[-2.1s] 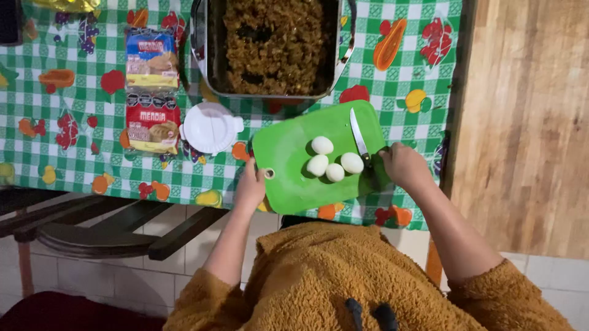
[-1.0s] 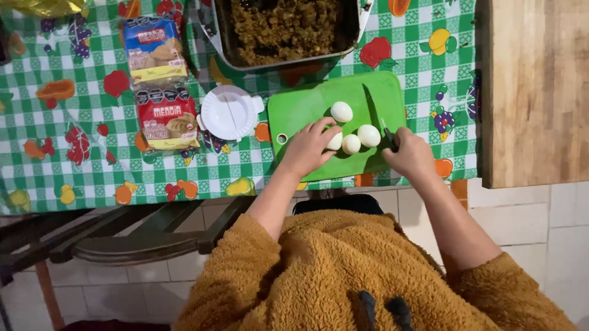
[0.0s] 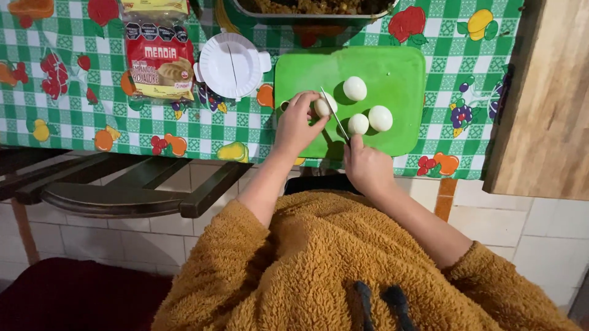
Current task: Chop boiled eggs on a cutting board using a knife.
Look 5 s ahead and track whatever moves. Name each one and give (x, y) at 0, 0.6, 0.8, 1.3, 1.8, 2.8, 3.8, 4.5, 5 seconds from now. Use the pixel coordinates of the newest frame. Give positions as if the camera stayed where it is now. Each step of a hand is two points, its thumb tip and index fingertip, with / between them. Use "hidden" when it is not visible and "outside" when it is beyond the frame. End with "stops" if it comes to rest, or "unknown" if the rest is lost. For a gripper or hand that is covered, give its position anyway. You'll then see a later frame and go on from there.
black-handled knife: (339, 123) (333, 123) (341, 139) (349, 120) (336, 125) (340, 139) (331, 128) (330, 125) (325, 123)
peeled boiled egg: (325, 106) (327, 109) (327, 114) (333, 114) (329, 114) (334, 110) (327, 110) (327, 106) (323, 103)
left hand: (327, 117)/(318, 98) (327, 119)/(318, 97) (326, 117)/(316, 94) (330, 126)/(326, 101) (324, 125)/(318, 105) (322, 127)/(331, 116) (320, 123)/(316, 105) (318, 123)/(311, 107) (315, 119)/(307, 106)
right hand: (346, 148)/(357, 147) (337, 144)/(348, 144) (346, 160)/(358, 162) (354, 146)/(365, 147) (341, 148)/(351, 149) (355, 160)/(364, 161) (337, 151)/(346, 153) (340, 151)/(347, 152) (337, 146)/(343, 145)

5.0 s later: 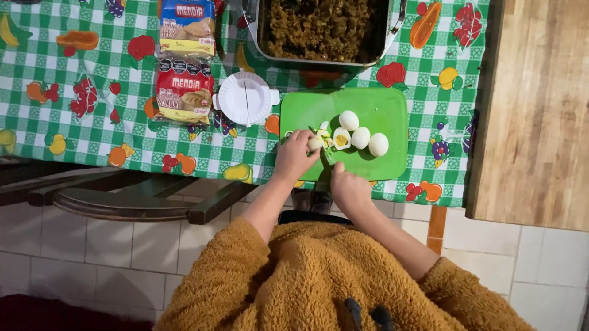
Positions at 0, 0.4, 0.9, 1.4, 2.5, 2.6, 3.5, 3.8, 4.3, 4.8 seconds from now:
black-handled knife: (327, 154) (329, 153) (330, 155) (330, 157) (328, 155) (330, 158) (325, 161) (323, 156) (335, 155) (355, 147)
peeled boiled egg: (324, 141) (326, 138) (329, 139) (329, 139) (328, 138) (328, 138) (326, 140) (325, 139) (331, 141) (340, 144)
left hand: (318, 149)/(312, 137) (319, 149)/(313, 138) (317, 149)/(312, 139) (316, 148)/(311, 140) (314, 143)/(310, 140) (314, 145)/(310, 141) (312, 144)/(308, 145) (308, 141)/(308, 144) (315, 157)/(318, 145) (325, 148)/(340, 145)
right hand: (337, 175)/(342, 174) (336, 173)/(343, 172) (336, 175)/(344, 177) (335, 175)/(344, 177) (339, 176)/(342, 175) (340, 179)/(345, 179) (342, 185)/(345, 182) (338, 181)/(339, 177) (346, 175)/(353, 175) (361, 167)/(363, 175)

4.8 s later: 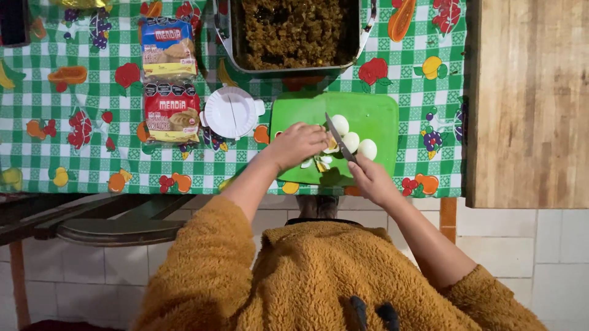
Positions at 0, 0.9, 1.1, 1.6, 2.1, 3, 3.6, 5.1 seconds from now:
black-handled knife: (342, 145) (339, 152) (341, 152) (339, 152) (337, 160) (343, 150) (340, 148) (348, 153)
left hand: (313, 150)/(327, 145) (327, 155)/(324, 129) (327, 152)/(323, 135) (324, 147)/(323, 139) (325, 148)/(321, 142) (332, 143)/(325, 122) (328, 132)/(325, 129) (327, 150)/(329, 119)
right hand: (351, 164)/(353, 173) (349, 167)/(354, 167) (347, 171)/(356, 174) (345, 170)/(352, 171) (344, 178)/(352, 181) (348, 168)/(357, 172) (344, 166)/(352, 169) (354, 177)/(365, 180)

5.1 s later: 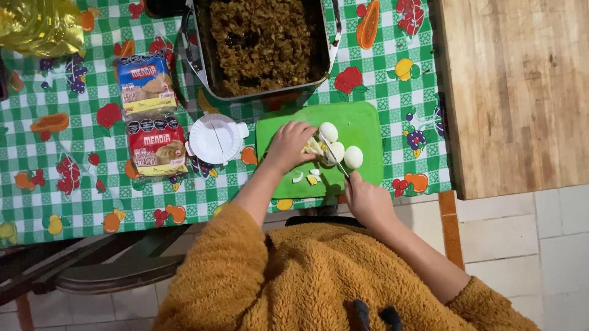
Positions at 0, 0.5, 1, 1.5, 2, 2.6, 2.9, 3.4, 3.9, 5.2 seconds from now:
black-handled knife: (337, 161) (328, 155) (325, 155) (324, 162) (322, 165) (323, 165) (324, 168) (330, 178) (314, 175) (333, 177)
left hand: (317, 159)/(315, 129) (320, 154)/(315, 134) (316, 150)/(310, 142) (315, 154)/(309, 146) (311, 156)/(303, 144) (304, 155)/(300, 151) (301, 166)/(291, 150) (306, 167)/(296, 154) (297, 174)/(289, 165) (316, 171)/(309, 156)
right hand: (345, 183)/(356, 185) (332, 173)/(342, 177) (334, 173)/(338, 172) (334, 180)/(340, 179) (333, 180)/(338, 181) (331, 180)/(340, 181) (332, 182)/(342, 185) (339, 192)/(348, 192) (328, 190)/(337, 189) (343, 195)/(354, 195)

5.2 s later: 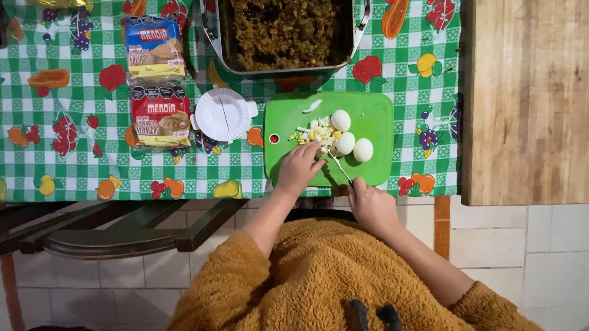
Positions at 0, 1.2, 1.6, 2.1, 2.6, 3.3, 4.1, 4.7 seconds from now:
black-handled knife: (341, 169) (331, 166) (371, 146) (342, 140) (330, 128) (330, 131) (327, 133) (329, 152)
peeled boiled egg: (318, 136) (317, 135) (329, 142) stops
left hand: (323, 161)/(317, 145) (316, 155)/(314, 151) (343, 154)/(355, 138) (316, 112)/(314, 98) (313, 108)/(310, 107) (310, 108)/(308, 107) (302, 109)/(303, 112) (304, 134)/(302, 130)
right hand: (349, 189)/(361, 190) (340, 183)/(351, 185) (374, 170)/(382, 174) (349, 159)/(357, 143) (349, 163)/(341, 137) (348, 165)/(339, 139) (348, 168)/(337, 143) (351, 187)/(338, 160)

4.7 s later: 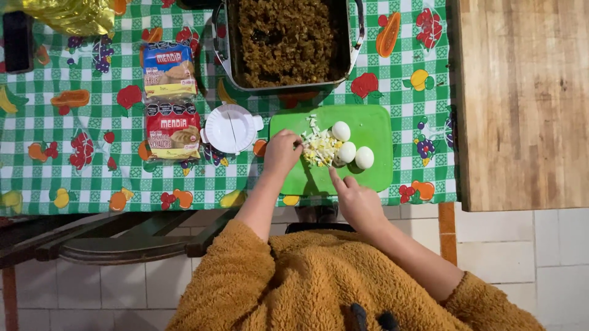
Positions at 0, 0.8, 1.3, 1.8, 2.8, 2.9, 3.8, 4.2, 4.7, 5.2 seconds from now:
black-handled knife: (325, 160) (326, 155) (336, 153) (337, 150) (317, 181) (318, 176) (323, 160) (320, 161) (330, 176) (325, 188)
peeled boiled egg: (341, 131) (341, 131) (341, 131) (341, 131) (346, 128) (347, 125) (310, 150) (310, 148) (305, 149) (306, 164)
left hand: (302, 147)/(300, 144) (301, 146)/(299, 145) (304, 149)/(302, 144) (314, 148)/(312, 142) (338, 136)/(347, 123) (339, 135)/(346, 120) (313, 160)/(304, 145) (314, 158)/(305, 146) (304, 156)/(294, 141) (297, 169)/(311, 162)
right hand: (347, 193)/(333, 167) (347, 188)/(333, 161) (354, 188)/(342, 161) (352, 184)/(344, 155) (341, 204)/(325, 177) (340, 202)/(323, 177) (347, 194)/(331, 167) (337, 189)/(326, 162) (355, 206)/(341, 180) (357, 203)/(334, 184)

